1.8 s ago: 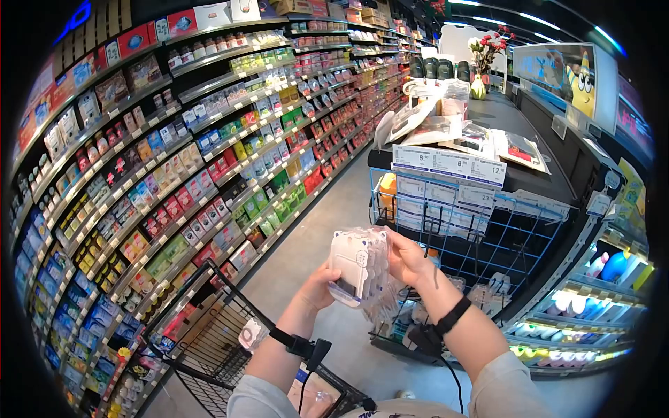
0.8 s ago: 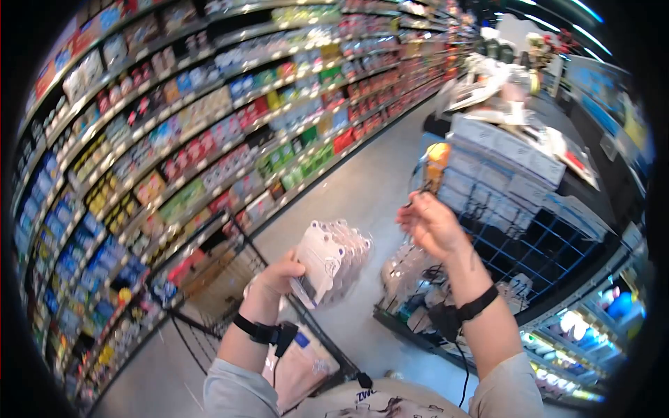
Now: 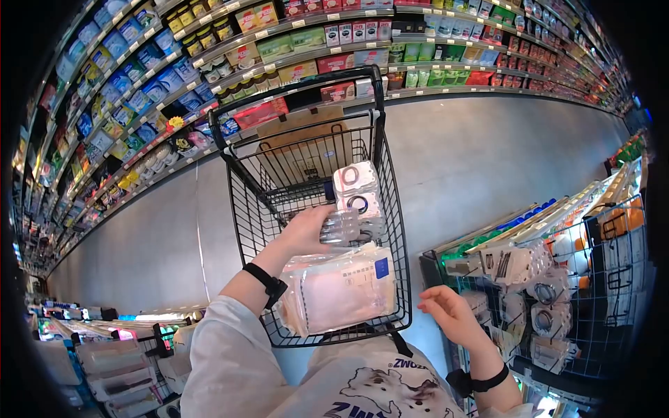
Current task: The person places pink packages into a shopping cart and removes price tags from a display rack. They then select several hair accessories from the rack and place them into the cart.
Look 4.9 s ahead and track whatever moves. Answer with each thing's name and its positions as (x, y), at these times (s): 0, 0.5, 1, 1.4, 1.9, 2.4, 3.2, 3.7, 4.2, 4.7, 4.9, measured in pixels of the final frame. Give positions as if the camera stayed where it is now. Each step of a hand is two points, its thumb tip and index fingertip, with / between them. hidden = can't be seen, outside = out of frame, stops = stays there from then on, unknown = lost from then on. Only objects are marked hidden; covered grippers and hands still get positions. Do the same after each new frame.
stack of pink blister packages: (340, 227) (353, 232) (369, 232) (377, 230) (367, 235) stops
cream nail clipper packs: hidden hidden hidden hidden hidden hidden hidden (554, 379) (535, 399) (536, 402) (534, 379)
left hand: (331, 244)/(333, 210) (338, 253)/(342, 220) (357, 248)/(365, 218) (365, 249)/(370, 217) (367, 249)/(371, 213) (416, 245)/(427, 219) (483, 364)/(495, 353) unknown
right hand: (427, 305)/(423, 298) (432, 314)/(430, 308) (435, 316)/(433, 309) (441, 318)/(439, 311) (458, 321)/(454, 312) (503, 368)/(502, 359) (554, 373)/(566, 376) (551, 378)/(553, 377) (538, 395)/(545, 392) (536, 400)/(541, 396) (536, 375)/(541, 371)

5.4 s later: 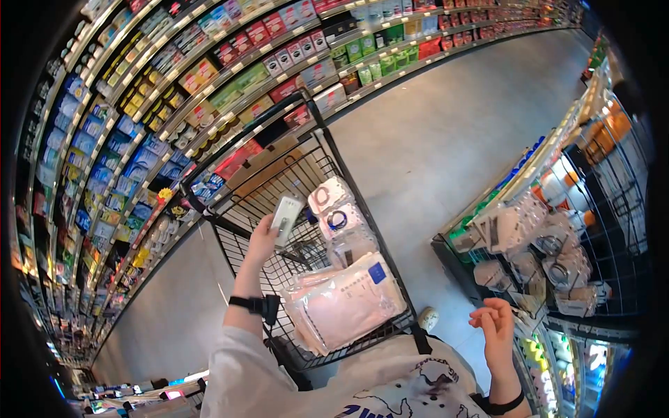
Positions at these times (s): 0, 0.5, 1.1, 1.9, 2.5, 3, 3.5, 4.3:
stack of small scissors packs: (577, 300) (577, 300) (577, 300) (577, 300) (577, 301) (574, 321) (568, 344) (556, 355)
left hand: (281, 231)/(281, 219) (280, 229)/(282, 224) (292, 239)/(289, 222) (291, 217)/(282, 203) (475, 310)/(484, 298) (544, 341)/(561, 313) (553, 356)/(560, 329) (552, 358)/(553, 346)
right hand: (484, 315)/(487, 302) (466, 322)/(467, 318) (459, 320)/(459, 316) (547, 343)/(557, 336) (569, 308)/(586, 303) (568, 323)/(580, 309) (566, 351)/(577, 330) (586, 321)/(581, 318)

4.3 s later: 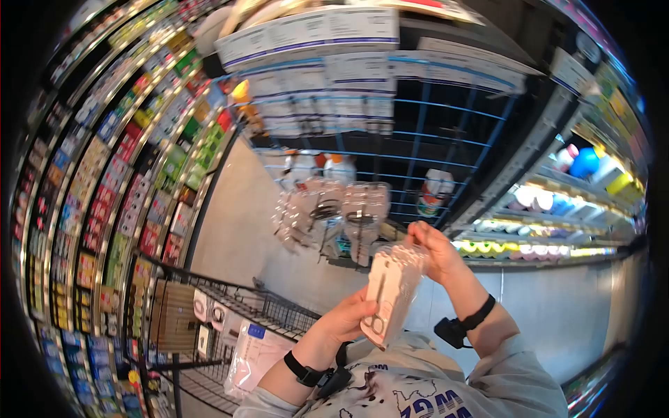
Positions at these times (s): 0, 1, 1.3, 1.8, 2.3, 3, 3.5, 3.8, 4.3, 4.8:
stack of small scissors packs: (391, 293) (216, 351) (215, 344) (212, 344) (213, 345) (209, 341) (210, 347) stops
stack of black hair tie packs: (365, 207) (365, 207) (365, 207) (365, 207) (365, 207) (365, 207) (368, 207) (368, 210) (362, 251) (353, 276)
left hand: (374, 304)/(395, 281) (215, 355)/(212, 348) (217, 356)/(207, 342) (221, 355)/(206, 338) (219, 356)/(205, 338) (216, 351)/(196, 333) (242, 309)/(239, 295) (342, 267)/(330, 240) (356, 279)/(346, 239) (349, 307)/(330, 268)
right hand: (420, 226)/(412, 229) (315, 295)/(316, 300) (315, 303)/(317, 305) (308, 304)/(312, 306) (311, 308)/(316, 310) (353, 286)/(351, 287) (364, 223)/(393, 185) (368, 229)/(382, 202) (363, 272)/(376, 236) (363, 303)/(366, 252)

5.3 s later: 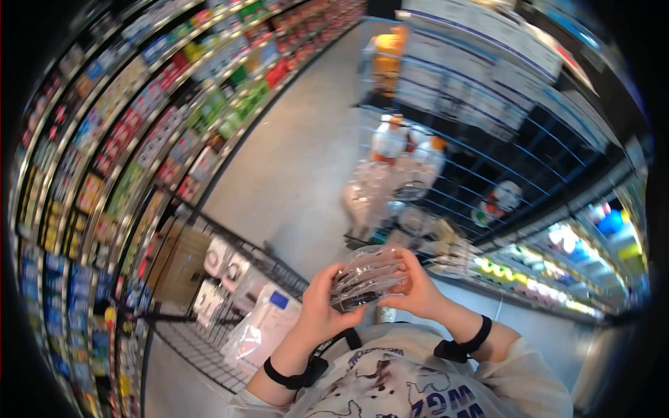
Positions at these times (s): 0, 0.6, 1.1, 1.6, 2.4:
stack of black hair tie packs: (368, 279) (221, 320) (223, 314) (229, 317) (232, 315)
left hand: (361, 304)/(342, 266) (215, 325)/(207, 310) (219, 320)/(208, 304) (225, 326)/(216, 308) (224, 321)/(217, 308)
right hand: (381, 305)/(383, 249) (342, 301)/(333, 288) (347, 303)/(341, 291) (350, 304)/(347, 292) unknown

